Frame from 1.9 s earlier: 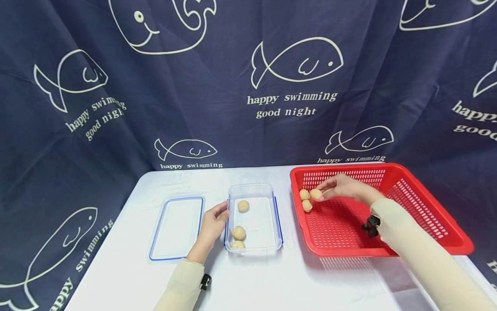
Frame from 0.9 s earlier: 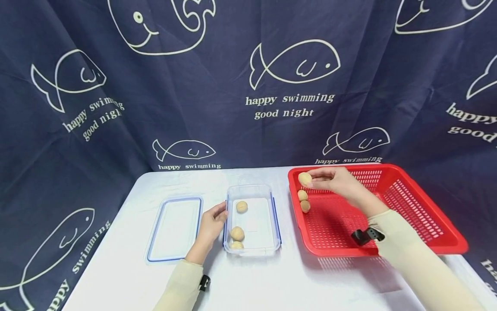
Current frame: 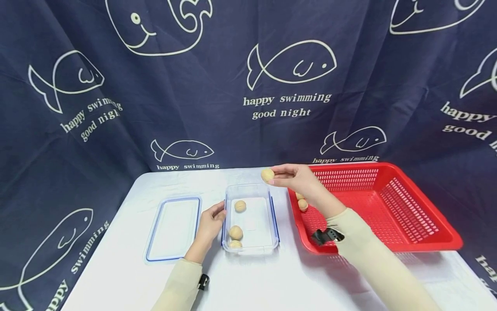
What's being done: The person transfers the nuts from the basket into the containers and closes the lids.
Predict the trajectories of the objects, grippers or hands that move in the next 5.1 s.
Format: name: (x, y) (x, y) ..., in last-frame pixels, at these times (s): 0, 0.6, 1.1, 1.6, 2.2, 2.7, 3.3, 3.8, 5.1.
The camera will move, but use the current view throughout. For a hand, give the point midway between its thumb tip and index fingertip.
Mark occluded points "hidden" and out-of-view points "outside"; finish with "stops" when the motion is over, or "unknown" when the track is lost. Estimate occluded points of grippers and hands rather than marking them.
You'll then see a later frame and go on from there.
tan walnut: (268, 175) (242, 185) (233, 198) (234, 206) (235, 219) (239, 220) stops
right hand: (275, 177) (248, 187) (239, 200) (240, 208) (244, 212) (238, 202) (245, 171) (272, 156) (310, 175)

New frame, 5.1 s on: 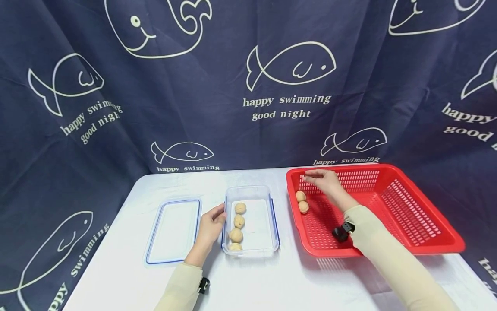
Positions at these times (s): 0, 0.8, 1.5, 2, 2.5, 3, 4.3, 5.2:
tan walnut: (301, 196) (301, 196) (301, 197) (304, 191) (304, 182) (305, 173) (260, 191) (247, 215)
right hand: (310, 176) (306, 192) (306, 200) (307, 192) (308, 182) (309, 173) (266, 192) (252, 216)

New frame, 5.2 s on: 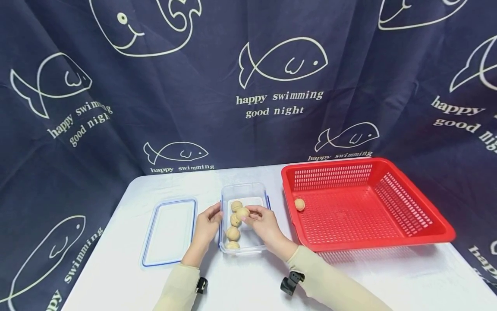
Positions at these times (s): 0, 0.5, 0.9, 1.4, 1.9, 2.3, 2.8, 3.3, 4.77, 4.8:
tan walnut: (243, 213) (242, 216) (264, 239) stops
right hand: (248, 214) (247, 217) (246, 213) (245, 190) (268, 165) (293, 159) (309, 161) (308, 166) (303, 202) (303, 203)

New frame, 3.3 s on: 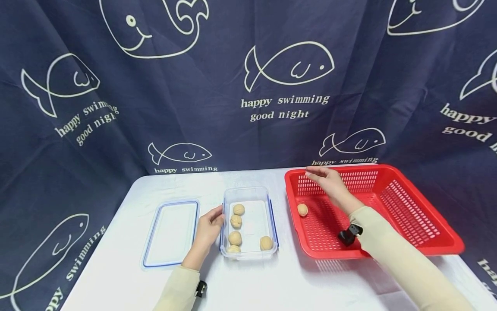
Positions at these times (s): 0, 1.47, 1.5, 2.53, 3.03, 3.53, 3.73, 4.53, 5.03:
tan walnut: (303, 210) (303, 211) (303, 211) (304, 211) (303, 203) (304, 192) (303, 188) (299, 170) (292, 170)
right hand: (312, 171) (307, 207) (306, 208) (308, 212) (307, 204) (309, 193) (309, 187) (305, 170) (297, 170)

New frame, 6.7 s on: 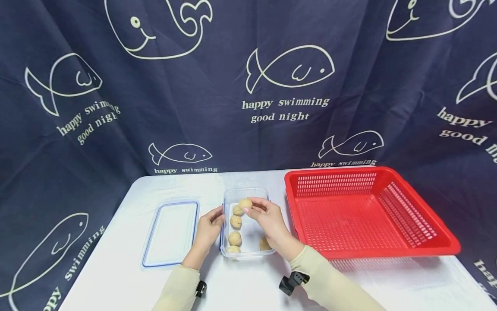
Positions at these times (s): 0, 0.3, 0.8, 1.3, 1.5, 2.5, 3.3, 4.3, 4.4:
tan walnut: (245, 205) (247, 211) (250, 229) stops
clear plastic lid with blue rim: (170, 233) (170, 233) (170, 233) (170, 233) (170, 233) (173, 233) (173, 233) (200, 200) (204, 196)
left hand: (227, 213) (228, 213) (227, 213) (227, 214) (224, 215) (160, 222) (159, 228) (178, 199) (182, 196)
right hand: (251, 205) (251, 211) (254, 216) (248, 211) (239, 210) (194, 236) (193, 240) (225, 207) (230, 205)

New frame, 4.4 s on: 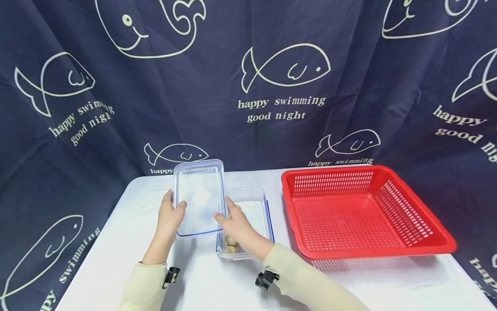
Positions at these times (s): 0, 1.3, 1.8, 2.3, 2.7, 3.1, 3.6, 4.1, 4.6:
clear plastic lid with blue rim: (200, 197) (227, 182) (224, 196) (229, 211) (234, 212) (242, 217) stops
left hand: (178, 197) (198, 185) (199, 193) (209, 202) (216, 202) (225, 208) (225, 210) (226, 213) (220, 218)
right hand: (225, 205) (266, 180) (261, 188) (260, 201) (263, 207) (271, 214) (270, 215) (271, 215) (274, 218)

